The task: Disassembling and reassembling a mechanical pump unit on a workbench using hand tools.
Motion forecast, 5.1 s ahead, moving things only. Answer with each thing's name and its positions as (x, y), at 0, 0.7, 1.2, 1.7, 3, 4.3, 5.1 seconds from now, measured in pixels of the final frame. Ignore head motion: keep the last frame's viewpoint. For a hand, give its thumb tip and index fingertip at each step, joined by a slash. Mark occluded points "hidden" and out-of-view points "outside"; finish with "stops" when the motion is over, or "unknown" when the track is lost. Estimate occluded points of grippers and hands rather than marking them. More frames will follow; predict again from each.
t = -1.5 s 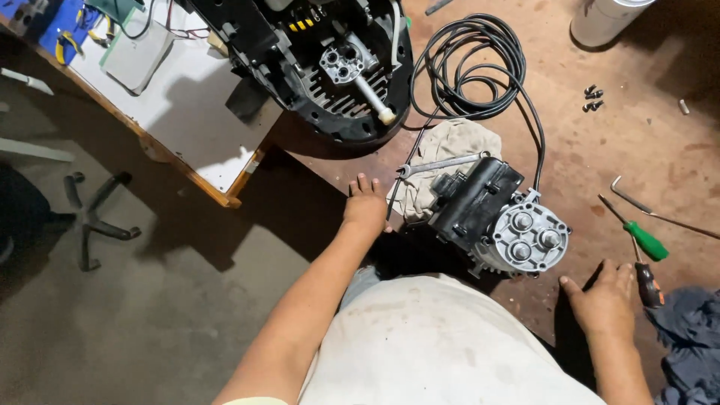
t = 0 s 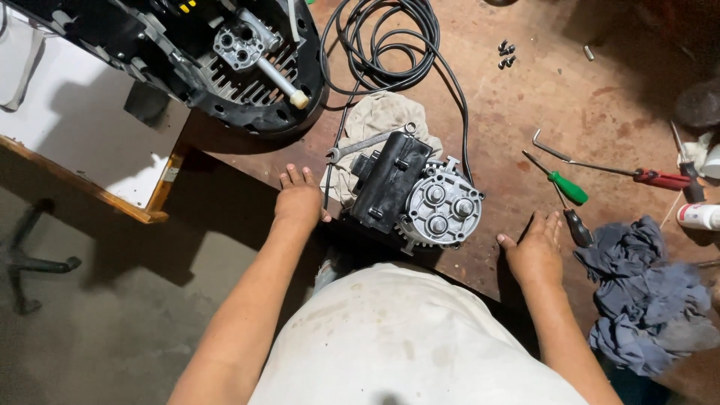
left hand: (329, 221)/(304, 170) (331, 221)/(305, 169) (333, 219)/(306, 168) (334, 219)/(307, 167) (327, 225)/(300, 174) (331, 219)/(302, 167) (284, 73)/(293, 92)
right hand: (501, 237)/(541, 214) (430, 201)/(428, 148) (424, 204)/(427, 153) (434, 202)/(448, 168) (426, 207)/(423, 160) (427, 201)/(419, 154) (441, 195)/(450, 161)

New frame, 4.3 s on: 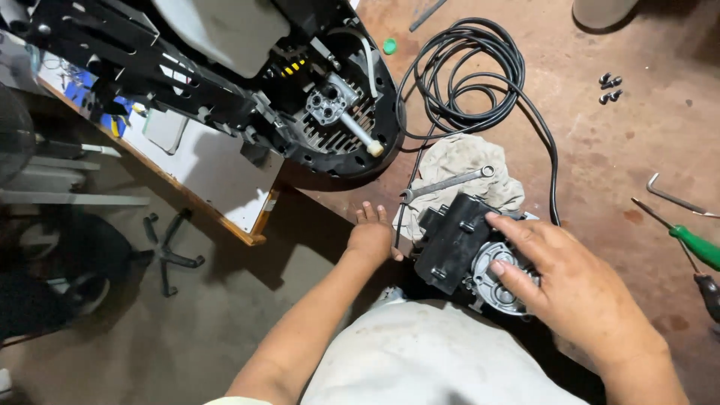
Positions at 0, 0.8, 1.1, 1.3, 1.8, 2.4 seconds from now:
silver pump head with pipes: (331, 104) (330, 112) (342, 130) (346, 147) (426, 209) (501, 305)
left hand: (402, 258)/(378, 206) (364, 129)/(370, 145) (372, 161)/(378, 170) (370, 192)/(364, 209) (441, 322)/(427, 322) (426, 324)/(450, 312)
right hand: (495, 269)/(489, 217) (513, 261)/(525, 225) (511, 261)/(524, 224) (500, 257)/(518, 217) (515, 289)/(522, 189) (570, 353)/(572, 268)

